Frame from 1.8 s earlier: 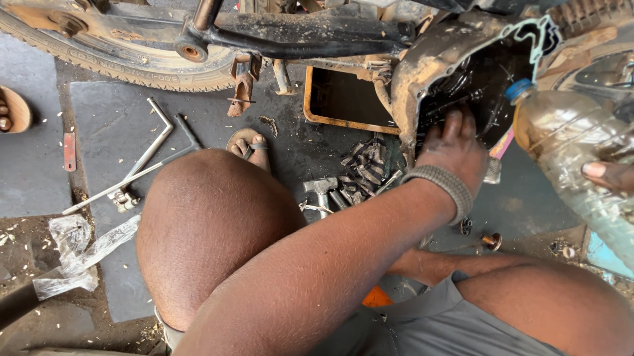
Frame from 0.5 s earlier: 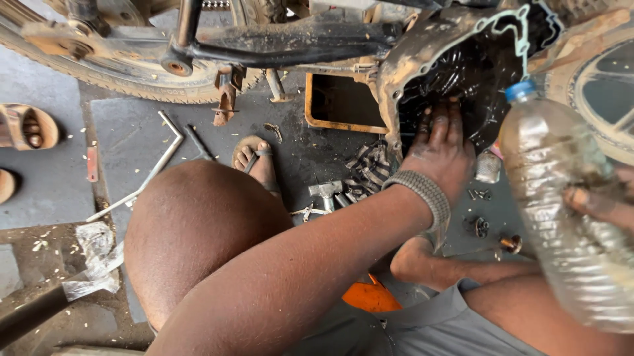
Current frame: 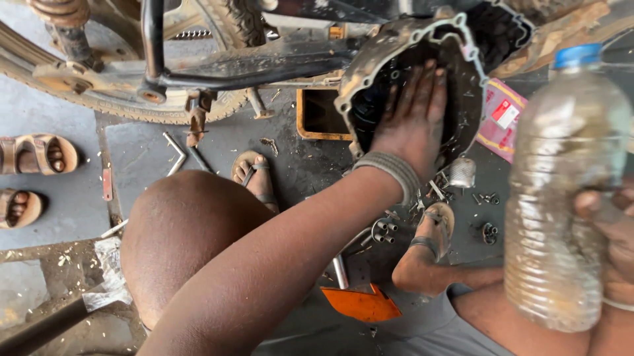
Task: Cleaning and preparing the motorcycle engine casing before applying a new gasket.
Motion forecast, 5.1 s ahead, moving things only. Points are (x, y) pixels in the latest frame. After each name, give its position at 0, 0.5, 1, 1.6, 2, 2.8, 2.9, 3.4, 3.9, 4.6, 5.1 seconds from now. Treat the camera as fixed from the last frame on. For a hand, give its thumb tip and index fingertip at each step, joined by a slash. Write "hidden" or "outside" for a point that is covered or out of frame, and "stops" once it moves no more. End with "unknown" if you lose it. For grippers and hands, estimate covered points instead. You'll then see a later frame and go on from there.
clear plastic bottle with blue cap: (565, 193) (534, 200) (523, 225) (527, 199) (528, 182) (484, 205) (484, 205) (490, 208) (493, 197) (472, 189) (496, 184)
left hand: (434, 144)/(434, 71) (419, 159)/(423, 112) (431, 188)/(430, 141) (418, 203)/(419, 163) (415, 214)/(416, 171) (408, 180)/(406, 127) (403, 167)/(397, 122) (390, 190)/(390, 134) (385, 160)/(372, 132) (388, 169)/(375, 136) (385, 163)/(381, 120)
right hand: (586, 196)/(574, 188) (562, 180)/(514, 182) (521, 185)/(496, 200) (519, 153)/(494, 189) (524, 124)/(475, 171) (486, 138)/(422, 169) (493, 140)/(424, 161) (505, 144)/(433, 125) (541, 158)/(443, 168) (486, 183)/(447, 171) (484, 189)/(480, 156)

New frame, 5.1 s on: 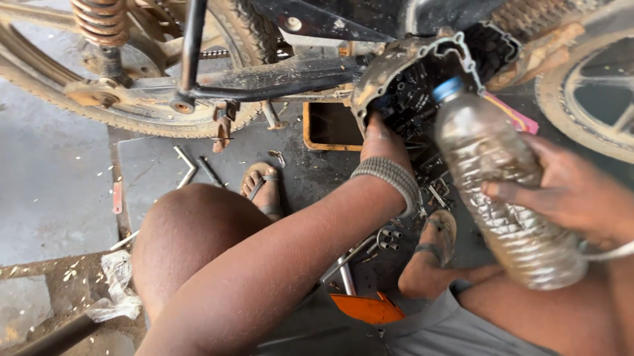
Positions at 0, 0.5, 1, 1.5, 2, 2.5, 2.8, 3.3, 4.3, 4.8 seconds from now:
clear plastic bottle with blue cap: (505, 188) (491, 105) (490, 106) outside (633, 140) (631, 158) outside (633, 178) (626, 166) outside
left hand: (398, 171)/(391, 131) (399, 195)/(400, 147) (403, 189)/(396, 124) (410, 184)/(394, 128) (419, 190)/(402, 121) (418, 190)/(398, 151) (420, 196)/(388, 149) (410, 201)/(406, 134) (403, 230)/(391, 180) (419, 226)/(398, 200)
right hand: (495, 192)/(487, 162) (535, 122)/(544, 98) (506, 150)/(540, 132) (526, 150)/(522, 142) (518, 164)/(508, 144) (526, 182)/(514, 155) (539, 192)/(530, 162) (534, 199)/(516, 171) (502, 196)/(512, 170) (535, 201)/(534, 201)

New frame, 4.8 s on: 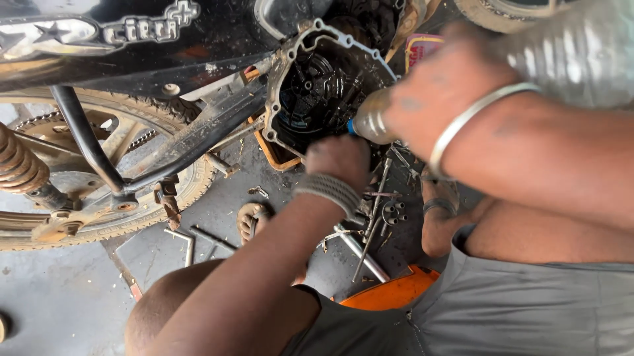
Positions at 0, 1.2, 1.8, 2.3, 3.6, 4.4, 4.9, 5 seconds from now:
clear plastic bottle with blue cap: (515, 69) (480, 111) (490, 100) (485, 108) (471, 109) (466, 111) (462, 118) (462, 120)
left hand: (366, 186)/(340, 172) (340, 141)/(342, 133) (331, 144)/(341, 126) (396, 161)/(396, 122) (429, 202)/(430, 152) (345, 238)/(373, 197) (308, 219)/(331, 186) (310, 219)/(329, 186)
right hand: (428, 116)/(433, 116) (475, 133)/(485, 105) (481, 126)/(487, 102) (478, 130)/(484, 110) (462, 132)/(476, 107) (453, 135)/(452, 110) (449, 143)/(442, 100) (452, 146)/(442, 102)

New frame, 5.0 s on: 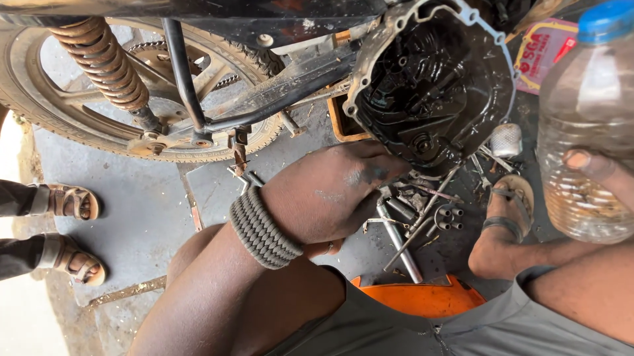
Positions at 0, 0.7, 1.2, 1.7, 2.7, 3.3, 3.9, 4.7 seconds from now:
clear plastic bottle with blue cap: (591, 129) (550, 126) hidden hidden hidden hidden hidden hidden
small thin cleaning brush: hidden hidden hidden hidden (470, 203) (470, 120) (406, 109) (421, 109)
left hand: (375, 198)/(406, 169) (389, 189)/(413, 151) (390, 176)/(394, 139) (391, 164)/(398, 128) (410, 23)/outside (403, 29)/outside (405, 28)/outside (407, 30)/outside
right hand: (564, 156)/(571, 99) (523, 155)/(548, 112) (465, 159)/(486, 149) (461, 156)/(482, 151) (501, 221)/(483, 209) (490, 153)/(500, 145) (417, 150)/(407, 136) (437, 153)/(429, 138)

